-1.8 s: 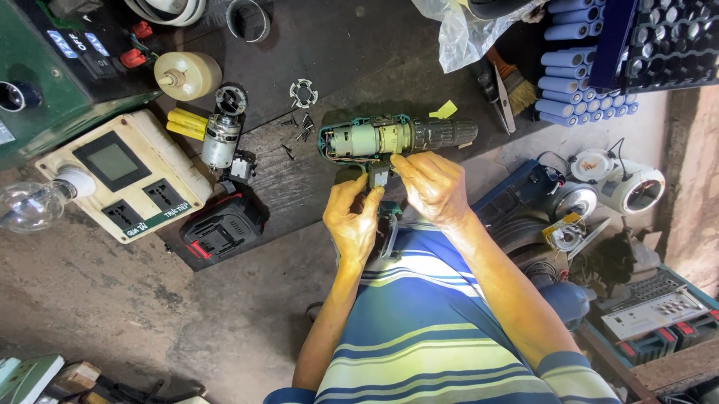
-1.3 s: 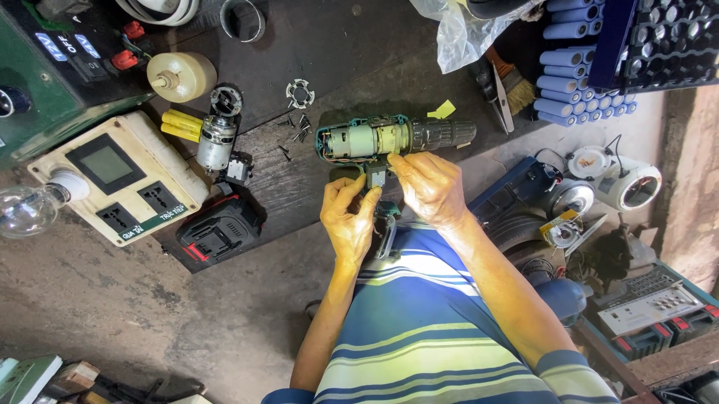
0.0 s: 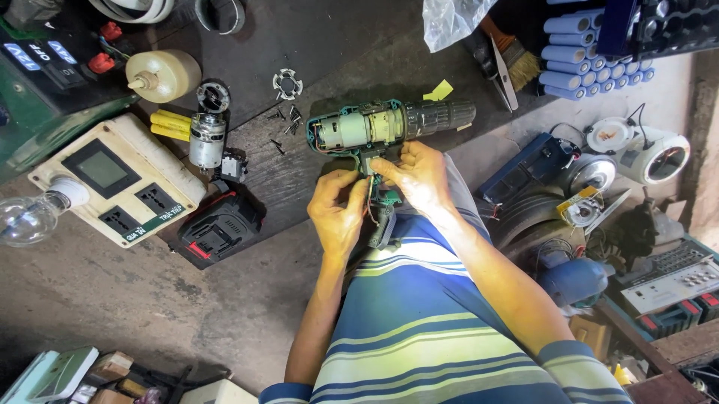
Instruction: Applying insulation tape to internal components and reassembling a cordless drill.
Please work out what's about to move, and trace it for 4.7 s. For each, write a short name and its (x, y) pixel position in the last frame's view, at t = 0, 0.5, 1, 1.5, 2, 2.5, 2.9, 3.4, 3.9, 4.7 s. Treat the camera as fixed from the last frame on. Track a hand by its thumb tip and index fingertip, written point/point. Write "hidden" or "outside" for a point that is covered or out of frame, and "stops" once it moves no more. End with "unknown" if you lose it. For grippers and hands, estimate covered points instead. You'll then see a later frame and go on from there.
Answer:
left hand: (365, 182)/(357, 175) (363, 189)/(355, 170) (372, 172)/(359, 159) (377, 168)/(361, 162) (376, 163)/(358, 163) (374, 162)/(357, 164) (373, 160)/(359, 160) (375, 162)/(362, 161) (344, 157)/(345, 149) (344, 149)/(354, 150)
right hand: (367, 161)/(388, 159) (372, 159)/(390, 159) (377, 156)/(392, 161) (377, 157)/(392, 157) (389, 154)/(390, 152) (390, 153)/(390, 153) (382, 161)/(396, 145) (378, 157)/(398, 146) stops

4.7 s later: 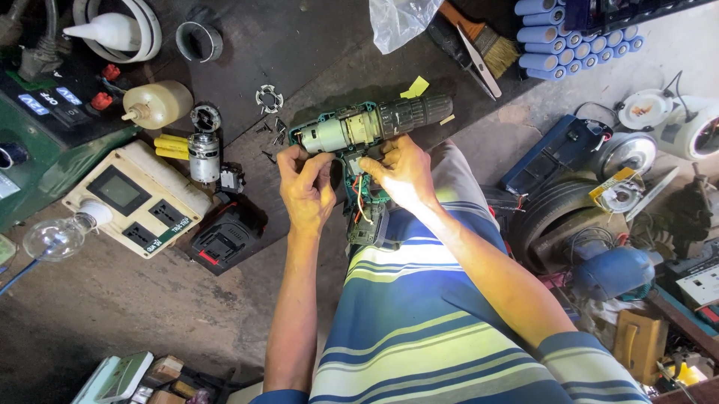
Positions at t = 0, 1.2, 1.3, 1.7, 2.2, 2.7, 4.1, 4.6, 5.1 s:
metal tweezers: (480, 65) (473, 62) (473, 63) (463, 124) (319, 179) (313, 177) (315, 187) (330, 169) (334, 176)
left hand: (323, 158)/(332, 159) (303, 169)/(294, 149) (305, 169)/(293, 150) (306, 166)/(293, 147) (308, 170)/(292, 146) (318, 172)/(293, 142) (317, 169)/(290, 141) (318, 170)/(294, 141) (313, 168)/(292, 141)
right hand: (363, 162)/(385, 155) (471, 86)/(477, 54) (471, 84)/(478, 57) (454, 117)/(463, 113) (329, 203)/(318, 201) (325, 200)/(308, 201) (319, 208)/(302, 203) (333, 183)/(326, 184) (342, 187)/(337, 186)

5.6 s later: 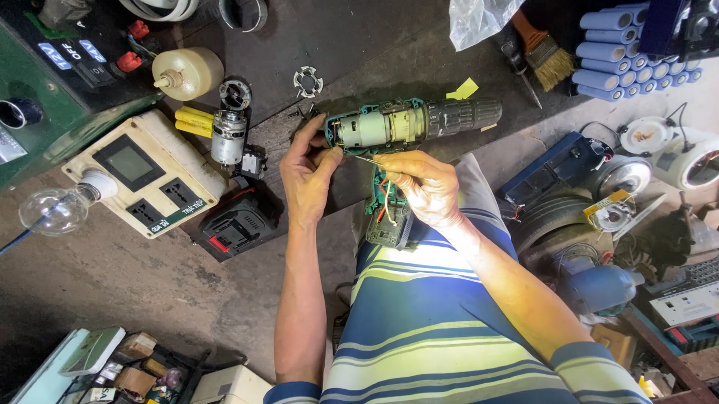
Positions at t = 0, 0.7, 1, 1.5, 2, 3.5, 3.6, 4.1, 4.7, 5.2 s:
metal tweezers: (372, 160) (372, 158) (372, 154) (376, 159) hidden hidden hidden hidden (495, 67) (470, 67)
left hand: (340, 151)/(322, 119) (338, 150)/(321, 120) (338, 150)/(321, 119) (355, 154)/(323, 115) (359, 153)/(335, 116) (381, 146)/(384, 139) (381, 146)/(383, 141) (380, 149)/(380, 141) (375, 183)/(366, 171) (386, 161)/(367, 154)
right hand: (386, 170)/(383, 167) (389, 170)/(385, 167) (387, 166)/(382, 162) (383, 168)/(376, 165) (461, 170)/(450, 167) (395, 152)/(411, 156) (394, 153)/(410, 157) (390, 155)/(406, 159) (468, 85)/(498, 88) (467, 79)/(488, 86)

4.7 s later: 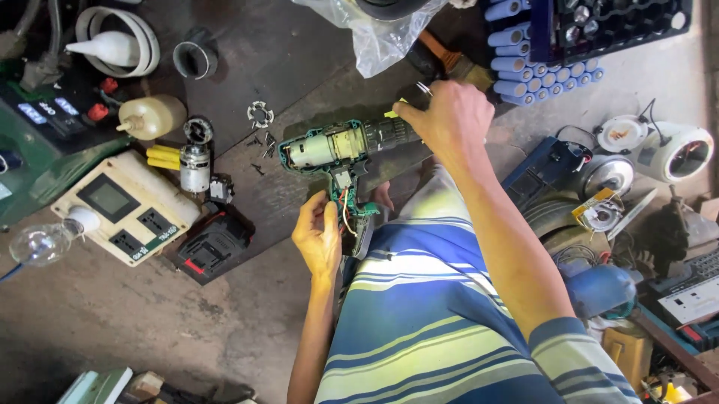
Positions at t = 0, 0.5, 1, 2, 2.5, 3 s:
metal tweezers: (425, 90) (410, 92) (420, 112) (400, 102) (425, 103) hidden
left hand: (335, 205)/(326, 194) (341, 184)/(326, 180) (344, 183)/(328, 181) (341, 187)/(328, 186) stops
right hand: (404, 108)/(433, 108) (409, 103)/(429, 106) (425, 106)/(397, 103) (388, 124)/(416, 114) (421, 114)/(434, 116) (431, 116)/(400, 110)

